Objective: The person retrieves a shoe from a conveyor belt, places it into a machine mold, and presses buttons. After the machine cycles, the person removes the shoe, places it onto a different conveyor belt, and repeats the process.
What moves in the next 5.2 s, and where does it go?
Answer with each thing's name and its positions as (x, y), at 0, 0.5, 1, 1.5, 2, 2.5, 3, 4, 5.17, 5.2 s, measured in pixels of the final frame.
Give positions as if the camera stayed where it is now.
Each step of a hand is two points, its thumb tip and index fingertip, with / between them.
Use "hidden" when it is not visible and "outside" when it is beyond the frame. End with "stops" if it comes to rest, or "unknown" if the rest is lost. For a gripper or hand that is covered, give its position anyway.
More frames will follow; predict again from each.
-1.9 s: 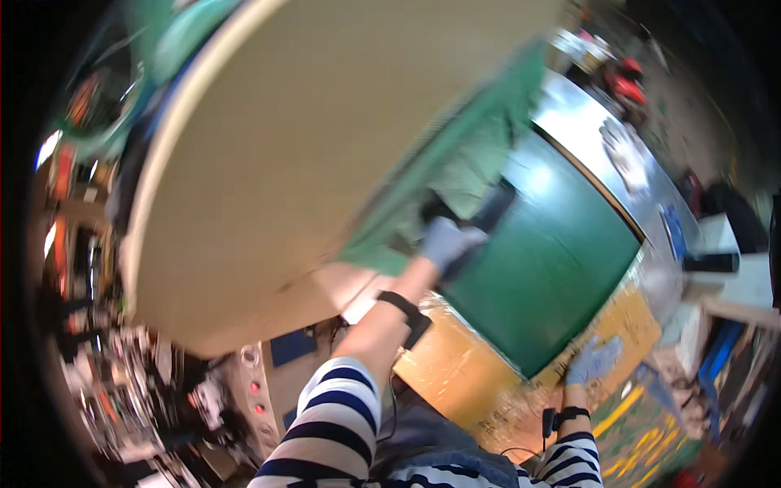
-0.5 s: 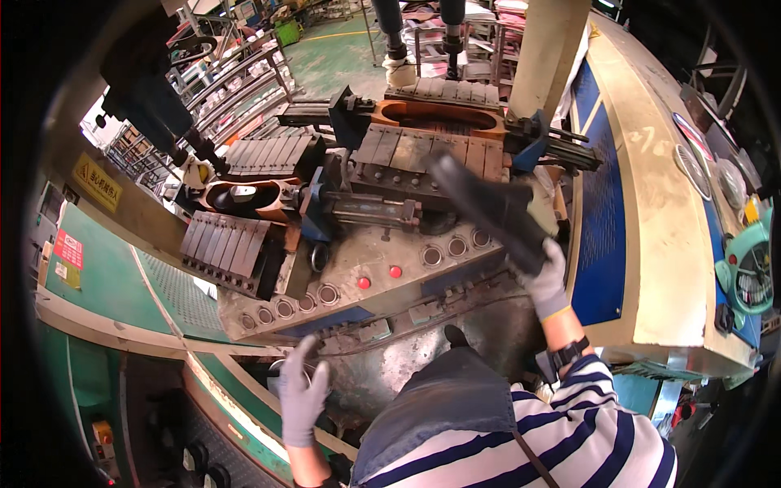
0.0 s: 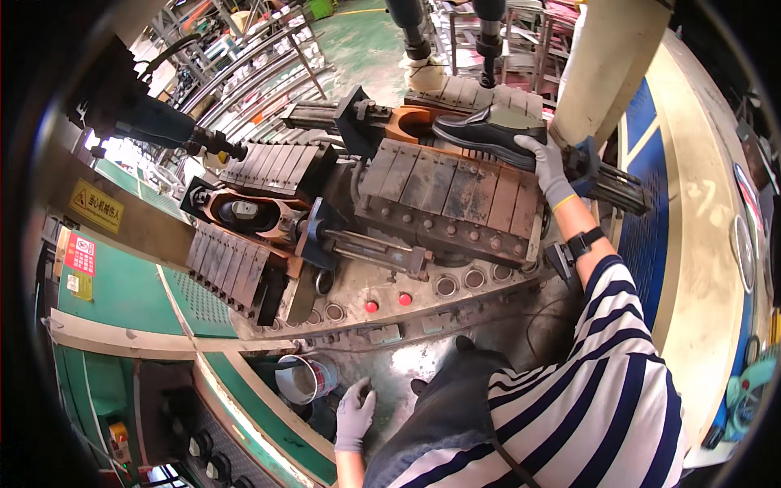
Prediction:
black shoe on a green last: (491, 134) (461, 130) (455, 132) (455, 133) (428, 168) (428, 168) (428, 168) hidden hidden hidden
left hand: (372, 395)/(366, 381) (384, 420)/(381, 414) (387, 419)/(387, 416) (357, 393)/(352, 385) (273, 437)/(258, 437) (282, 440)/(258, 439) (285, 436)/(259, 436) (259, 411)/(235, 416) stops
right hand: (518, 140)/(523, 130) (488, 141)/(487, 125) (486, 152)/(485, 130) (494, 136)/(500, 116) (471, 328)/(478, 333) (519, 410)/(528, 412) (466, 387)/(474, 384) (252, 217)/(255, 196) (250, 220)/(258, 203) (251, 220)/(258, 202)

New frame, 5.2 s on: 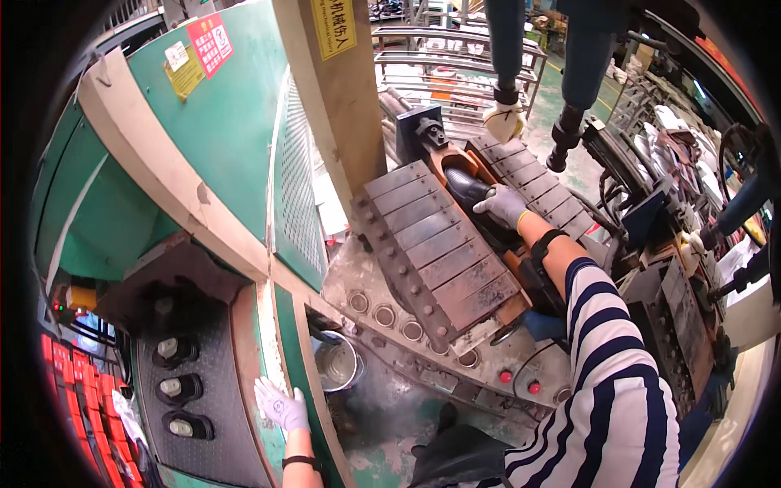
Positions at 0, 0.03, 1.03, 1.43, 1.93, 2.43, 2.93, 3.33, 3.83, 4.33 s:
black shoe on a green last: (476, 196) (478, 195) (370, 355) outside (194, 450) stops
left hand: (296, 394)/(261, 379) (297, 393)/(261, 378) (306, 429)/(304, 399) (211, 482)/(222, 466) (175, 453)/(186, 444) (190, 448)/(201, 457) outside outside outside outside
right hand: (477, 212)/(491, 200) (479, 212)/(492, 200) (398, 410)/(408, 338) outside outside outside outside outside stops

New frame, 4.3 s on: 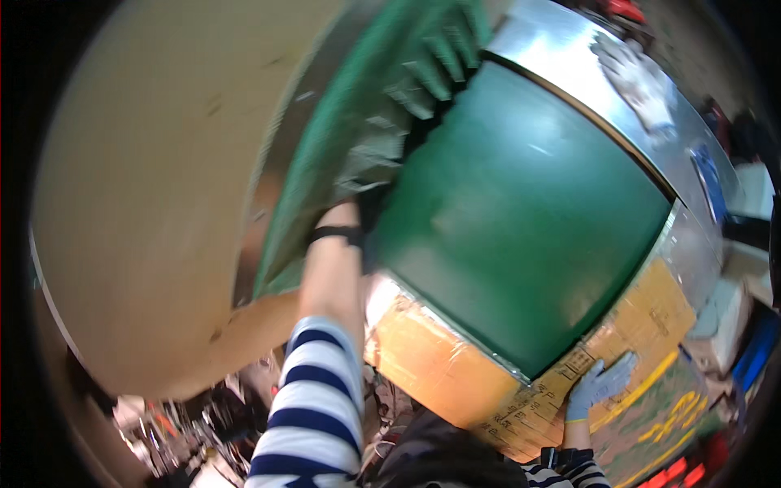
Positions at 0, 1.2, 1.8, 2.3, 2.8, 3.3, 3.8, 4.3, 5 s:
black shoe on a green last: hidden (342, 460) (261, 462) (222, 446) (237, 439) (239, 438) (222, 450) stops
left hand: (349, 173)/(357, 177) (335, 481)/(345, 456) outside outside stops
right hand: (605, 359)/(633, 354) (348, 432)/(354, 419) (250, 461)/(262, 455) (215, 446)/(214, 441) (238, 438)/(230, 432) (240, 435)/(232, 431) (263, 467)/(264, 464) (368, 356)/(371, 348) (374, 381)/(371, 374)

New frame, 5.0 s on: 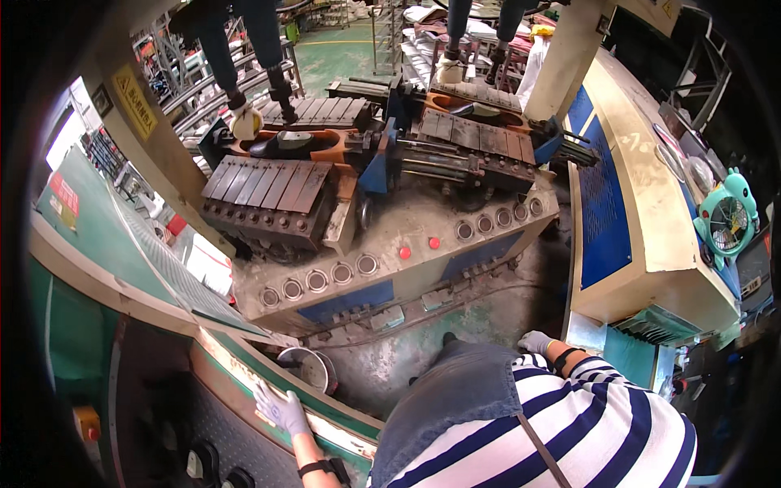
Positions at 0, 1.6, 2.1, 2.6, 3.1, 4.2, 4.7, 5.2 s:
black shoe on a green last: (481, 112) (455, 118) (462, 116) (478, 86) (413, 213) (241, 465) stops
left hand: (288, 396)/(259, 384) (438, 430)/(434, 434) (419, 340)/(409, 345) (441, 226)/(426, 225) (444, 220)/(415, 193) (225, 433)/(216, 427) (509, 353)/(512, 347) (604, 355)/(601, 356)
right hand: (522, 354)/(518, 348) (467, 128)/(462, 114) (471, 128)/(467, 106) (500, 100)/(502, 81) (468, 232)/(471, 176) (544, 413)/(550, 408) (547, 453)/(549, 454) (590, 450)/(594, 461)

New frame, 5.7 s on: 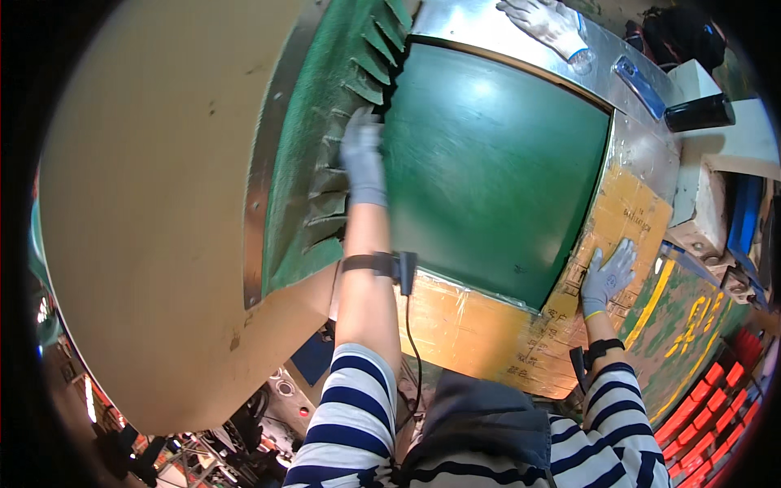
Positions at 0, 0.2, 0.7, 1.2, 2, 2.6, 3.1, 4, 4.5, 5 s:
black shoe on a green last: hidden hidden hidden (391, 288) outside (174, 464) (174, 438) (183, 428) (197, 479) (197, 479)
left hand: (372, 123)/(367, 109) (253, 149)/(242, 150) (288, 143)/(280, 142) (429, 269)/(423, 227) outside/(317, 478) (334, 480)/(335, 472) (380, 452)/(386, 447) (382, 445)/(385, 439) outside outside
right hand: (600, 250)/(628, 239) (587, 250)/(615, 238) (592, 250)/(619, 238) (610, 228)/(634, 221) (318, 460)/(310, 442) (160, 408)/(157, 398) (171, 408)/(163, 395) (185, 395)/(174, 389) (176, 429)/(177, 425) (319, 351)/(315, 352)

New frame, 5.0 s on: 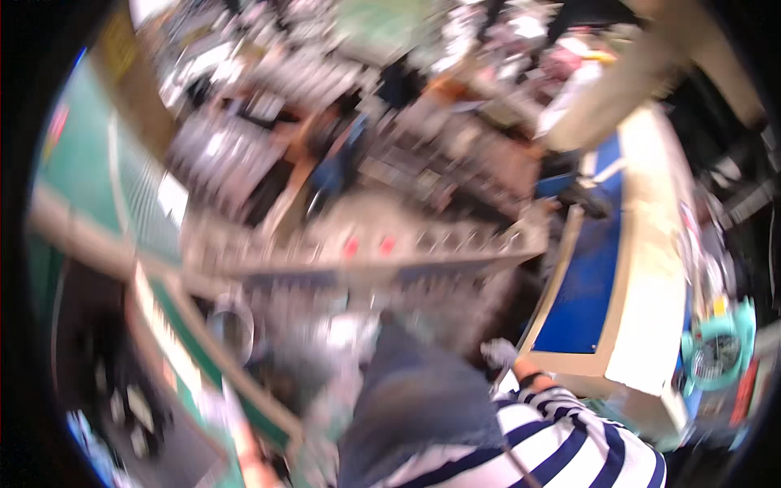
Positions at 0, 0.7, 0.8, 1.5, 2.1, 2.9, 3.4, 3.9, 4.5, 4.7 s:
black shoe on a green last: (260, 110) (260, 110) (260, 110) (256, 115) (258, 117) (179, 218) (180, 463) (174, 453) (166, 470) (166, 470)
left hand: (227, 377)/(202, 380) (227, 394)/(197, 384) (227, 393)/(195, 388) (199, 359)/(166, 357) (199, 362)/(166, 361) (186, 347)/(183, 340) (170, 481)/(168, 470) (168, 483)/(170, 483) (202, 370)/(178, 362) (203, 369)/(178, 361)
right hand: (486, 359)/(483, 352) (436, 338)/(444, 343) (431, 337)/(439, 342) (264, 127)/(276, 106) (263, 130)/(274, 116) (209, 243)/(207, 210) (210, 473)/(187, 458) (311, 426)/(315, 413) (335, 291)/(334, 287) (319, 211)/(321, 197)

